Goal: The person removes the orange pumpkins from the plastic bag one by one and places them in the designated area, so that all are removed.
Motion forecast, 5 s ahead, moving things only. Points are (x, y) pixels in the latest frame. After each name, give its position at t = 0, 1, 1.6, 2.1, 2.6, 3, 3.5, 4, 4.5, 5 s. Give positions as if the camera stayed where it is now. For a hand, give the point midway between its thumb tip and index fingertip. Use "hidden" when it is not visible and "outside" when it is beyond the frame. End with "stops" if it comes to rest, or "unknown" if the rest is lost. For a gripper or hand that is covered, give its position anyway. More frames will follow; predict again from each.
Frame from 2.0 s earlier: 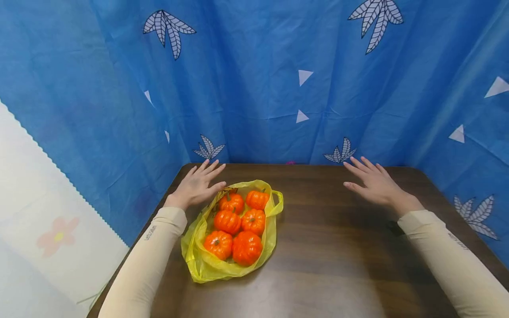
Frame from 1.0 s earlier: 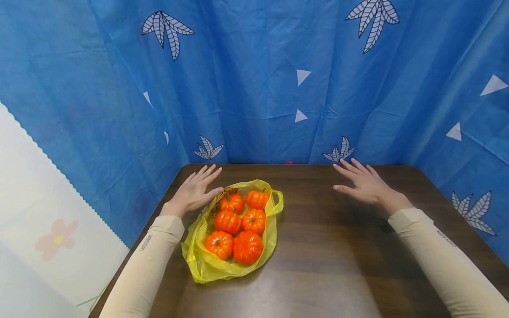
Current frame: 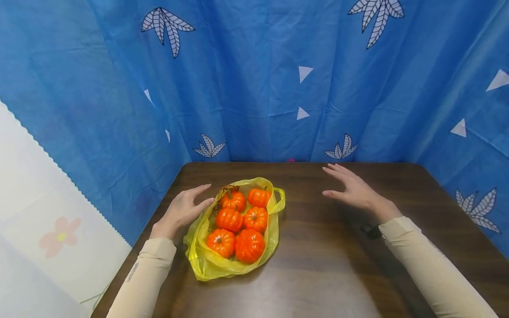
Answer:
left hand: (211, 193) (206, 207) (207, 212) stops
right hand: (324, 182) (303, 191) (291, 199) (281, 207) (274, 213) (266, 219) (254, 232) (253, 239) (253, 243) (253, 245)

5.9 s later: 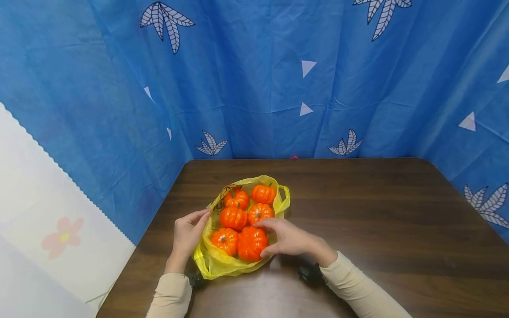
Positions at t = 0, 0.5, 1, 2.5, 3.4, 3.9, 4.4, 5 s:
small orange pumpkin: (252, 244) (254, 238) (260, 223) (301, 188) (316, 184) (319, 184) (323, 185) (325, 185)
right hand: (256, 243) (257, 237) (264, 222) (306, 183) (319, 178) (322, 177) (325, 177) (328, 178)

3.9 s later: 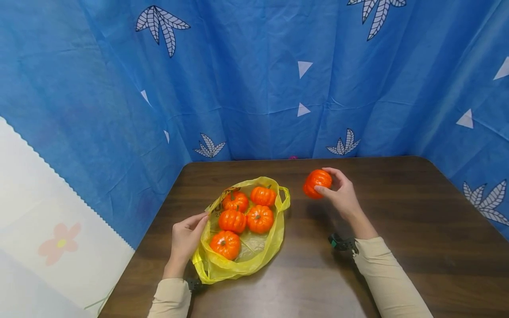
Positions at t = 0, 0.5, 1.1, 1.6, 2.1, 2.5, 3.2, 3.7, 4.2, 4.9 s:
small orange pumpkin: (317, 185) (322, 185) (323, 185) (324, 186) (322, 188) (322, 190) (322, 193) stops
right hand: (320, 177) (323, 177) (326, 178) (326, 181) (323, 184) (322, 187) (322, 191) (321, 192) (321, 193) (316, 182)

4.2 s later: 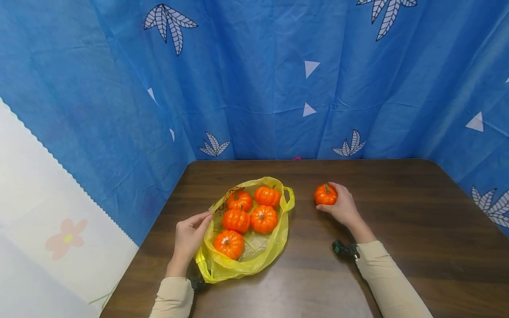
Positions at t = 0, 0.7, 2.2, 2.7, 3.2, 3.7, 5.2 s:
small orange pumpkin: (264, 219) (264, 219) (264, 219) (264, 219) (263, 223) (263, 224) (260, 230)
right hand: (325, 194) (321, 183) (269, 217) (269, 218) (268, 223) (267, 225) (263, 229)

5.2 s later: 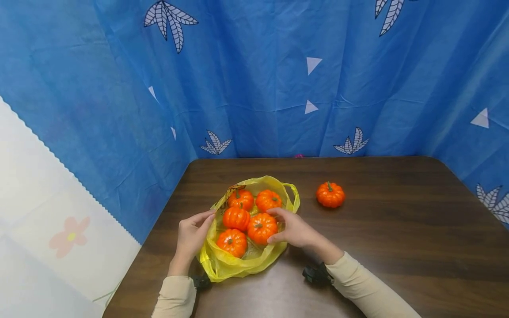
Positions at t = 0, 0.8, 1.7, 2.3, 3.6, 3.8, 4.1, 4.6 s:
small orange pumpkin: (262, 229) (266, 220) (283, 202) (297, 190) (320, 181) (324, 179) (327, 179) (340, 175)
right hand: (265, 228) (271, 219) (289, 201) (304, 190) (328, 179) (331, 177) (335, 176) (347, 173)

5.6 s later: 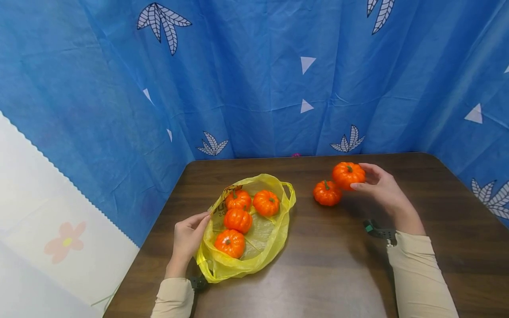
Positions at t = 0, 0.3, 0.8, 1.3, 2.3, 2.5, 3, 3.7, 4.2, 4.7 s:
small orange pumpkin: (348, 176) (352, 177) (356, 183) (357, 186) (358, 192) stops
right hand: (356, 173) (359, 175) (365, 180) unknown

